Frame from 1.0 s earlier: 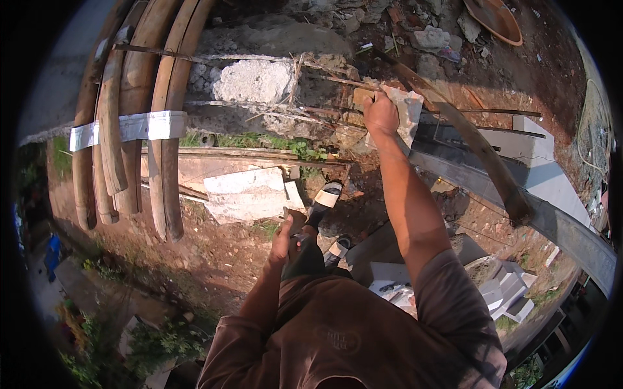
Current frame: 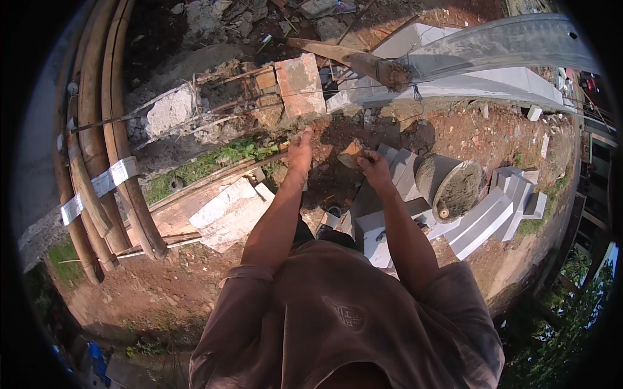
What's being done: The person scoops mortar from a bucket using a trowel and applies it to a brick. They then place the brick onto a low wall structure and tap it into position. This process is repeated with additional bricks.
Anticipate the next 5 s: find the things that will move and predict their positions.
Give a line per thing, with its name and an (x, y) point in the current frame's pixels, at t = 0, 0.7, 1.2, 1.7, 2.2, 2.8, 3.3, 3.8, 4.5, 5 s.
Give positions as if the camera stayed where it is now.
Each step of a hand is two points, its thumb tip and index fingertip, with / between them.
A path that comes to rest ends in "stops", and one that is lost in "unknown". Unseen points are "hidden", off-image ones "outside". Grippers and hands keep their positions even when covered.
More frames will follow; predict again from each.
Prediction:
metal trowel with wooden handle: (352, 154) (445, 195) (458, 222) (419, 218) (413, 233) (429, 222) (410, 217) (340, 268) (415, 243) (465, 237)
white mortar bucket: (451, 187) (451, 187) (451, 192) (427, 219) (436, 230) (417, 251) (401, 256) (377, 269) (411, 212) (446, 176)
left hand: (308, 131)/(305, 133) (441, 155)/(429, 148) (457, 181)/(450, 169) (445, 199)/(436, 187) (436, 210)/(427, 213) (413, 230)/(402, 235) (409, 250)/(398, 245) (341, 278)/(332, 291) (382, 207)/(376, 217) (434, 180)/(426, 185)
right hand: (357, 159)/(361, 154) (444, 207)/(445, 203) (452, 256)/(449, 251) (417, 242)/(417, 223) (423, 251)/(414, 234) (433, 249)/(428, 233) (413, 242)/(414, 226) (369, 287)/(364, 268) (427, 279)/(424, 267) (461, 277)/(461, 267)

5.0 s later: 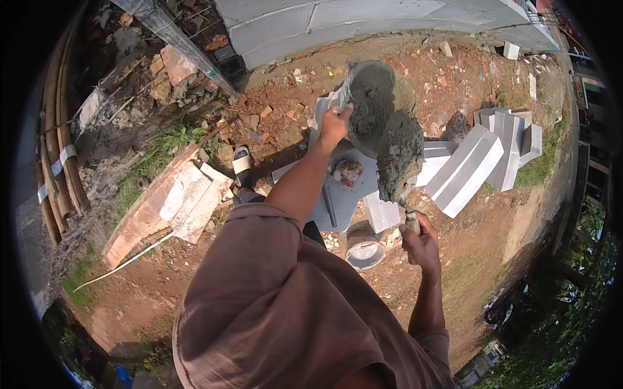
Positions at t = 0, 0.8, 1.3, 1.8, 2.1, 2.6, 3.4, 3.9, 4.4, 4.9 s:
metal trowel with wooden handle: (400, 167) (235, 102) (171, 65) (182, 73) (179, 82) (172, 84) (197, 64) (380, 142) (410, 185) (331, 127)
white mortar bucket: (376, 105) (369, 111) (369, 111) (369, 111) (369, 111) (369, 111) (369, 111) (369, 111) (374, 115) (347, 123)
left hand: (353, 108)/(347, 118) (160, 112)/(173, 106) (146, 100)/(167, 95) (151, 105)/(170, 96) (150, 104)/(170, 93) (146, 113)/(173, 99) (164, 105)/(190, 106) (302, 97)/(303, 104) (384, 93)/(366, 84) (349, 91)/(331, 81)
right hand: (405, 228)/(406, 213) (268, 131)/(273, 122) (195, 88)/(196, 66) (192, 85)/(205, 76) (192, 84)/(200, 75) (188, 88)/(192, 77) (209, 99)/(221, 83) (365, 197)/(373, 189) (397, 230)/(407, 220) (326, 164)/(329, 149)

